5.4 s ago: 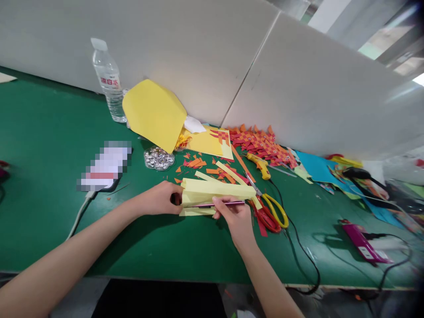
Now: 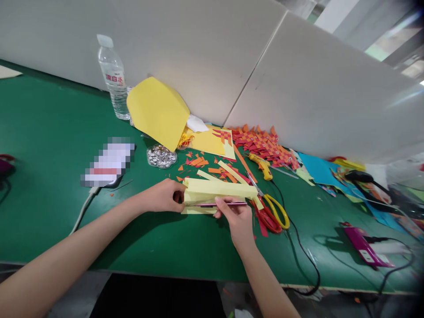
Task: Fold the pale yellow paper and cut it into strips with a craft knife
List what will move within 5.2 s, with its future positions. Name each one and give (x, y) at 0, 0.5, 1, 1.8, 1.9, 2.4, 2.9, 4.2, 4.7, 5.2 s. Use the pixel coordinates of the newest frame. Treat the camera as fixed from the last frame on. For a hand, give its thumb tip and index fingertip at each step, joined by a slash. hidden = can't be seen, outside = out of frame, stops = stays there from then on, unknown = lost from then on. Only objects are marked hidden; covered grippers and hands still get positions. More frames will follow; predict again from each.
pink craft knife: (223, 204) (243, 204) (224, 204) (234, 208) (235, 209) (224, 206) (221, 205) (230, 205) (222, 199) (223, 199)
right hand: (216, 199)/(216, 204) (235, 200)/(235, 205) (217, 199)/(217, 204) (227, 202)/(228, 209) (228, 202)/(228, 209) (218, 200)/(217, 206) (215, 200)/(214, 206) (226, 200)/(224, 205) (214, 193)/(217, 200) (198, 200)/(203, 204)

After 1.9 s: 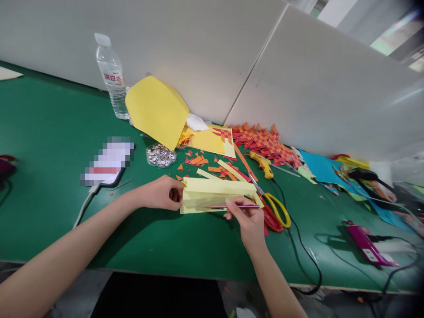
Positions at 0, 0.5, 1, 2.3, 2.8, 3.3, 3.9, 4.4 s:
pink craft knife: (235, 208) (223, 205) (221, 204) (230, 204) (222, 197) stops
right hand: (227, 201)/(228, 208) (218, 199)/(217, 205) (215, 198)/(214, 205) (225, 199)/(224, 204) (214, 192)/(216, 198) (198, 199)/(202, 203) stops

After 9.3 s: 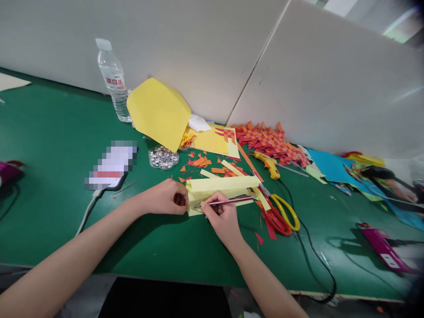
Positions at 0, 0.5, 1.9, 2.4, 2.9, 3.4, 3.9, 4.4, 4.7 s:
pale yellow folded paper: (221, 187) (221, 188) (220, 187) (220, 187) (220, 187) (220, 187) (221, 187) (216, 177) (216, 177)
pink craft knife: (227, 201) (225, 202) (226, 202) (222, 202) (223, 202) (227, 203) (243, 207) (252, 201) (251, 204)
left hand: (184, 208)/(185, 209) (184, 209)/(185, 209) (183, 208)/(185, 210) (184, 209)/(184, 209) (184, 209)/(184, 210) (183, 209)/(184, 210) (189, 203)/(187, 204) (191, 207)/(186, 208) (188, 198)/(190, 195)
right hand: (202, 203)/(207, 208) (201, 203)/(206, 209) (202, 204)/(206, 210) (197, 205)/(202, 209) (199, 205)/(203, 209) (202, 205)/(206, 209) (212, 202)/(215, 207) (222, 191)/(225, 195) (228, 188)/(227, 188)

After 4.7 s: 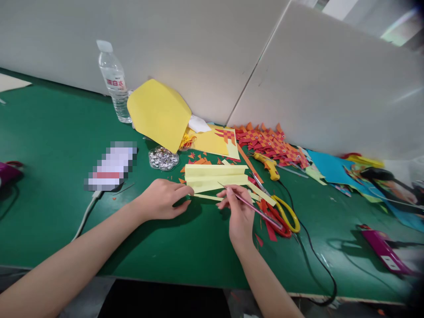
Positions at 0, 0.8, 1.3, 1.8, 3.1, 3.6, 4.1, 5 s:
pink craft knife: (250, 206) (233, 192) (226, 188) (228, 188) (221, 190) stops
left hand: (187, 200)/(190, 197) (190, 227)/(193, 205) (186, 220)/(193, 210) (180, 226)/(194, 209) stops
right hand: (228, 190)/(227, 190) (217, 186)/(211, 194) (205, 188)/(206, 191) (208, 187)/(212, 193) (197, 193)/(203, 198) stops

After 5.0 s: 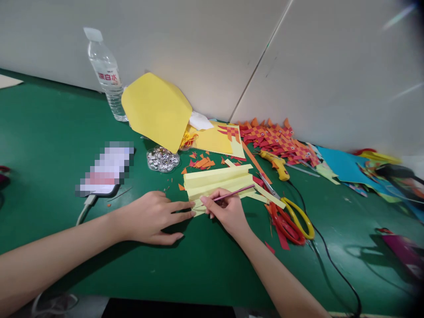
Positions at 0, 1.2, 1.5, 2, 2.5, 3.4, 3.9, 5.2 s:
pale yellow folded paper: (217, 182) (218, 182) (218, 183) (218, 184) (215, 181) (222, 198) (213, 190) (213, 201)
pink craft knife: (229, 194) (230, 195) (238, 228) (269, 242) (235, 213) (241, 240) (231, 237) (318, 278)
pale yellow paper strip: hidden hidden (230, 203) (267, 206) (283, 204) stops
left hand: (181, 235)/(197, 216) (181, 234)/(196, 215) (181, 234)/(198, 217) (180, 223)/(194, 211) (179, 204)/(176, 204) (180, 193)/(167, 205) (175, 185)/(188, 191) (178, 212)/(180, 208)
right hand: (201, 199)/(208, 205) (203, 197)/(210, 204) (210, 205)/(206, 203) (254, 219)/(250, 218) (231, 194)/(226, 199) (235, 219)/(229, 230) (222, 215)/(217, 223) (269, 230)/(252, 228)

